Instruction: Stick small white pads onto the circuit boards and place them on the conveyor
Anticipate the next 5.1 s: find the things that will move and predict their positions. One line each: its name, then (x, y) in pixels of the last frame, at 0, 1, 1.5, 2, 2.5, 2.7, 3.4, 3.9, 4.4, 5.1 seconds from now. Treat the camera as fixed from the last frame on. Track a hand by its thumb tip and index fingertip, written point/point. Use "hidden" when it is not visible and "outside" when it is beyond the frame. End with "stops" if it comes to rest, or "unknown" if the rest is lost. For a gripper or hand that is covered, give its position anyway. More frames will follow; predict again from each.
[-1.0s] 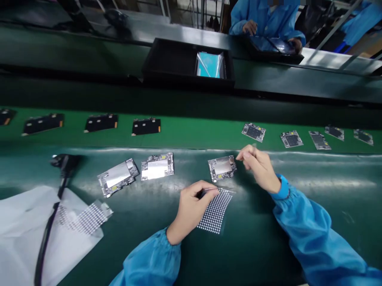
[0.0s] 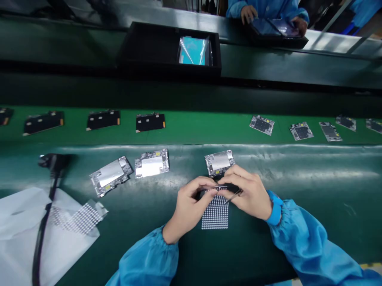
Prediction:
metal tweezers: (234, 195) (250, 172) (242, 176) (241, 174) (236, 146) (253, 148) (250, 158) (252, 168) (228, 185) (230, 114)
circuit board: (220, 163) (220, 163) (220, 163) (220, 163) (220, 163) (220, 163) (220, 163) (220, 163) (219, 163) (235, 143)
circuit board: (150, 122) (150, 122) (150, 122) (150, 122) (150, 122) (150, 122) (150, 122) (150, 122) (150, 122) (211, 122)
right hand: (219, 192)/(218, 185) (250, 168)/(235, 178) (231, 180)/(231, 190) (230, 181)/(230, 186) (223, 151)/(228, 148) (240, 152)/(246, 151) (240, 161)/(244, 162) (241, 168)/(240, 170) (238, 177)/(223, 168) (221, 119)/(219, 122)

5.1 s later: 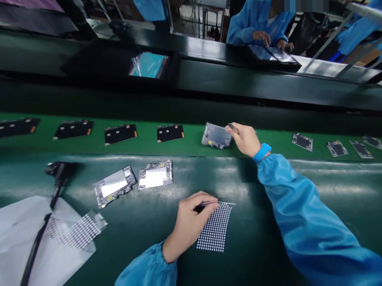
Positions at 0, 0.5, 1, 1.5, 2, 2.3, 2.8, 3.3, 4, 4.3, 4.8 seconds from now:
metal tweezers: (233, 128) (250, 185) (250, 191) (246, 191) (247, 186) (249, 171) (249, 166) (242, 181) (240, 193) (237, 169) (233, 140)
circuit board: (258, 161) (303, 142) stops
circuit board: (216, 136) (221, 170) (221, 170) (221, 170) (221, 170) (221, 170) (221, 170) (221, 170) (224, 169) (244, 145) (281, 143)
circuit board: (170, 133) (170, 133) (170, 133) (170, 133) (170, 133) (170, 133) (170, 133) (170, 133) (170, 133) (170, 133) (220, 150)
right hand: (225, 133)/(222, 135) (252, 177)/(240, 186) (241, 199)/(240, 194) (239, 195)/(239, 200) (241, 188)/(240, 190) (241, 172)/(241, 171) (239, 168)/(244, 167) (237, 180)/(232, 182) (242, 188)/(229, 183) (247, 156)/(236, 149) (225, 141)/(224, 144)

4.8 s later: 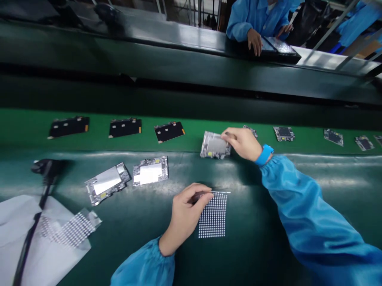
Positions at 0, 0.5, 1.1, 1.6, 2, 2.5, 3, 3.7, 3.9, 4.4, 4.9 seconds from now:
metal tweezers: (230, 135) (232, 189) (240, 199) (246, 181) (244, 181) (245, 177) (245, 164) (254, 174) (240, 162) (217, 141) hidden
circuit board: (215, 145) (215, 164) (215, 164) (215, 164) (215, 164) (215, 164) (215, 164) (215, 164) (216, 164) (280, 132) (280, 132)
circuit board: (169, 131) (169, 131) (169, 131) (169, 131) (169, 131) (169, 131) (169, 131) (169, 131) (169, 131) (214, 133) (218, 164)
right hand: (221, 136)/(221, 139) (222, 194)/(222, 194) (228, 195)/(226, 192) (240, 187)/(236, 187) (234, 188)/(234, 186) (236, 179)/(236, 179) (231, 168)/(232, 168) (234, 178)/(232, 179) (230, 181)/(226, 180) (220, 138)/(213, 131) (229, 152)/(227, 155)

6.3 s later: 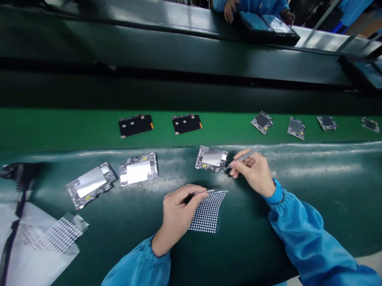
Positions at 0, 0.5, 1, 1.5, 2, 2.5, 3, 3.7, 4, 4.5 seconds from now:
metal tweezers: (242, 159) (240, 156) (240, 169) (230, 194) (221, 152) (214, 121) (242, 164) (230, 175) (230, 174) (241, 154)
circuit board: (211, 158) (211, 158) (211, 158) (211, 159) (221, 150) (242, 140) (278, 123) stops
circuit board: (187, 123) (187, 123) (187, 123) (187, 123) (187, 123) (208, 116) (212, 157) stops
right hand: (230, 164)/(235, 162) (226, 162)/(231, 160) (228, 170)/(228, 170) (227, 184)/(224, 186) (238, 165)/(228, 159) (216, 123)/(210, 120) (238, 155)/(227, 170) (221, 180)/(223, 188) (223, 175)/(224, 177) (226, 160)/(229, 159)

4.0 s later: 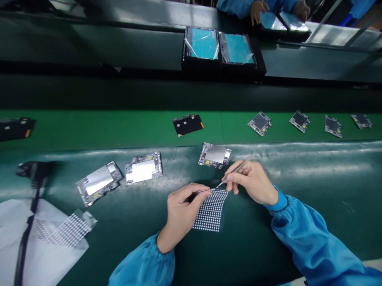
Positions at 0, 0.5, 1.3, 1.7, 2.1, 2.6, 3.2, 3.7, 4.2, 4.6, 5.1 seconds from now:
metal tweezers: (233, 173) (244, 153) (250, 172) (225, 188) (241, 133) (222, 129) (234, 172) (230, 173) (244, 158) (240, 165) (229, 174)
circuit board: (215, 156) (215, 156) (215, 156) (214, 156) (239, 117) (246, 117) stops
circuit board: (188, 125) (188, 125) (188, 125) (188, 125) (188, 125) (210, 143) (212, 158) stops
right hand: (226, 174)/(227, 176) (228, 159)/(232, 158) (234, 171)/(228, 171) (231, 184)/(221, 180) (244, 134)/(235, 131) (214, 131)/(219, 138) (227, 177)/(224, 178) (222, 177)/(223, 178) (233, 162)/(234, 163) (229, 169)/(230, 168) (223, 177)/(224, 175)

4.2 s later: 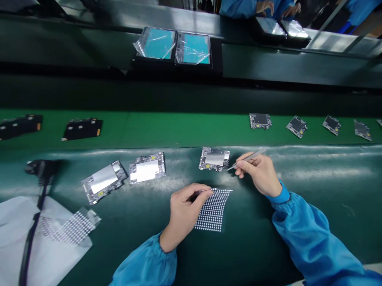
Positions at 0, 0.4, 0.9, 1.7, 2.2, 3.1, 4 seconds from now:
metal tweezers: (246, 160) (242, 166) (231, 174) (243, 180) (233, 176) (249, 161) (244, 161)
right hand: (235, 163)/(236, 164) (231, 169)/(232, 169) (225, 177)/(226, 176) (233, 181)/(236, 192) (225, 178)/(225, 178) (236, 164)/(238, 167) (231, 164)/(230, 166)

